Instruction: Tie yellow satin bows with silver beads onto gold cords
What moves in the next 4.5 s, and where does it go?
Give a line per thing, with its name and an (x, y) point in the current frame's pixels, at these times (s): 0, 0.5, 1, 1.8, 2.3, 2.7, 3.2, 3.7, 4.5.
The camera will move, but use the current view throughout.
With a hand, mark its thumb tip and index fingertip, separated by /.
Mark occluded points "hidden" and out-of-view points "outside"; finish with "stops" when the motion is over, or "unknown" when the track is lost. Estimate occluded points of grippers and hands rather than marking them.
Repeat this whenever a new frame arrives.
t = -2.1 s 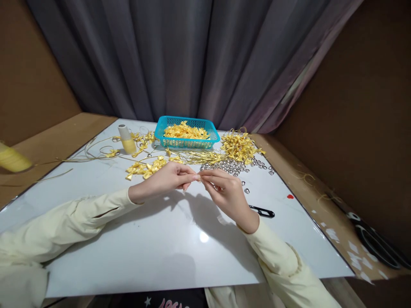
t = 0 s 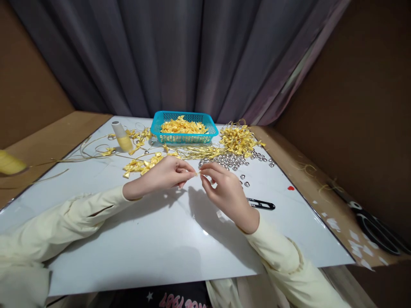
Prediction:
needle with thin yellow thread: (198, 174) (197, 176) hidden hidden hidden (201, 175) (203, 177) (206, 180) (215, 184)
left hand: (196, 175)/(197, 179) (197, 177)/(197, 182) (199, 177)/(198, 183) (196, 177)/(197, 183) (197, 179)/(199, 183) (196, 175)/(203, 179) (196, 178)/(191, 191) (194, 174)/(201, 167) (189, 167)/(197, 159)
right hand: (204, 176)/(198, 178) (202, 175)/(196, 178) (203, 176)/(195, 176) (206, 179)/(197, 179) (207, 179)/(199, 180) (210, 179)/(201, 180) (205, 178)/(198, 179) (214, 183)/(215, 190) (223, 185)/(221, 190)

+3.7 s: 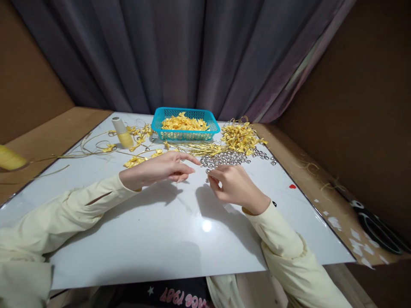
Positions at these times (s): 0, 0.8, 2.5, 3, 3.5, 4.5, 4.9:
yellow satin bow: hidden hidden (124, 171) (123, 172) (148, 177) (187, 220) (188, 216)
needle with thin yellow thread: (207, 177) (217, 182) hidden hidden hidden hidden hidden
left hand: (196, 171)/(203, 164) (190, 164)/(199, 156) (121, 159)/(118, 162) (129, 163)/(125, 164) (146, 177)/(150, 176) (190, 214)/(196, 213) (187, 218)/(191, 216)
right hand: (216, 181)/(217, 188) (225, 183)/(223, 188) unknown

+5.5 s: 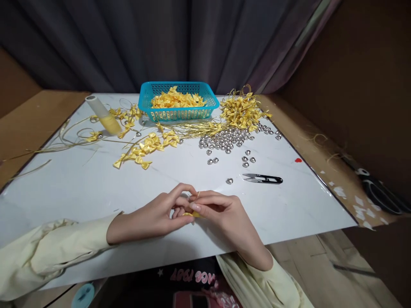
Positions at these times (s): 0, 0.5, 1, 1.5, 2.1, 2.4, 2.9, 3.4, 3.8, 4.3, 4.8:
yellow satin bow: (192, 214) (195, 208) (192, 213) (196, 208) (188, 195) (189, 196) (193, 194) stops
left hand: (193, 219)/(198, 199) (193, 209)/(196, 198) (193, 206)/(196, 200) (195, 203)/(192, 212) (186, 203)/(177, 203) (187, 203)/(180, 205) (192, 191)/(189, 201) (191, 195)/(188, 203) (191, 195)/(193, 206) (189, 193)/(191, 203) (190, 194)/(189, 206)
right hand: (192, 206)/(189, 206) (241, 185)/(240, 183) (198, 211)/(195, 214) (201, 202)/(199, 206) (204, 212)/(187, 211) (203, 212)/(186, 208) (207, 213)/(193, 215) (199, 210)/(195, 218) (202, 206)/(197, 216) (202, 207)/(198, 217) (203, 209)/(200, 222)

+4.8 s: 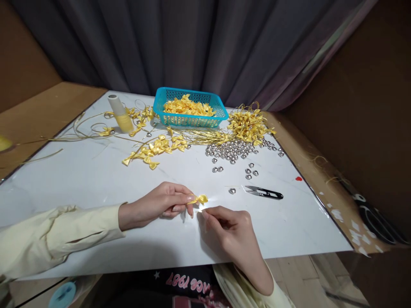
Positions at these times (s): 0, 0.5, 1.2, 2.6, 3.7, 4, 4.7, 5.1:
yellow satin bow: (199, 200) (199, 201) (199, 203) (202, 196) (202, 211) (199, 207) (198, 206) (199, 213)
needle with thin yellow thread: (200, 210) (201, 211) (200, 211) hidden (196, 229) (195, 227) (202, 196) (203, 197)
left hand: (196, 198)/(193, 210) (197, 200)/(194, 210) (196, 203)/(195, 216) (197, 206)/(200, 191) (200, 204)/(200, 205) (201, 206)/(200, 216) (199, 204)/(199, 216) (200, 211)/(195, 227)
right hand: (207, 214)/(202, 226) (209, 216)/(200, 226) (208, 218)/(200, 233) (206, 206)/(201, 215) (203, 201)/(198, 176) (200, 195)/(201, 173) (201, 187)/(198, 210) (208, 175)/(199, 187)

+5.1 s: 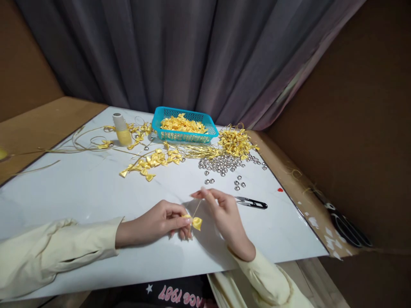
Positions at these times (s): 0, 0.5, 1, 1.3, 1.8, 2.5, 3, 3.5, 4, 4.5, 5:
yellow satin bow: (193, 222) (195, 218) (207, 223) (234, 232) (231, 225) (231, 225) (228, 222) (218, 219) (210, 203) (210, 194) (210, 191)
silver bead: (223, 200) (223, 200) (223, 200) (223, 200) (223, 200) (225, 198) (226, 206) (219, 207) (265, 192) (240, 223) (214, 216)
needle with thin yellow thread: (197, 206) (211, 207) (232, 224) (228, 200) (230, 200) (232, 200) (232, 199) (232, 198) (232, 197) (220, 209) (213, 200)
left hand: (194, 219)/(189, 235) (195, 218)/(192, 231) (205, 223)/(205, 233) (226, 232)/(229, 231) (225, 222)/(223, 221) (223, 222)/(222, 222) (218, 222)/(219, 219) (208, 223)/(210, 221) (207, 202)/(211, 211) (205, 195)/(210, 199) (209, 192)/(213, 203)
right hand: (201, 187)/(194, 197) (223, 174)/(219, 184) (242, 195)/(232, 196) (236, 203)/(228, 200) (235, 196)/(233, 206) (247, 201)/(240, 207) (235, 205)/(224, 202) (225, 213)/(226, 216) (257, 197)/(259, 200) (243, 229)/(246, 231) (215, 197)/(211, 194)

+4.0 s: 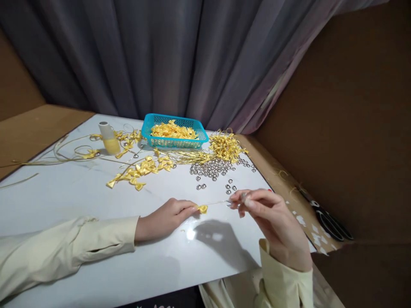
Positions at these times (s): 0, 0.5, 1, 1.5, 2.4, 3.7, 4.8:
yellow satin bow: (201, 209) (200, 200) (199, 197) (198, 194) (198, 195) (197, 196) (198, 199)
silver bead: (243, 198) (211, 232) (197, 225) (190, 221) (190, 222) (192, 222) (194, 225)
needle with thin yellow thread: (220, 203) (206, 216) (202, 206) (199, 206) (202, 208) (196, 204) (197, 206)
left hand: (197, 208)/(202, 217) (195, 202)/(200, 205) (198, 199)/(203, 209) (196, 193)/(195, 206) (196, 193)/(194, 207) (193, 193)/(193, 208) (194, 196)/(190, 214)
right hand: (242, 201)/(244, 204) (228, 235)/(231, 237) (203, 203)/(200, 200) (205, 207)/(200, 206) (204, 205)/(206, 207) (199, 207)/(196, 210) (197, 207)/(195, 212)

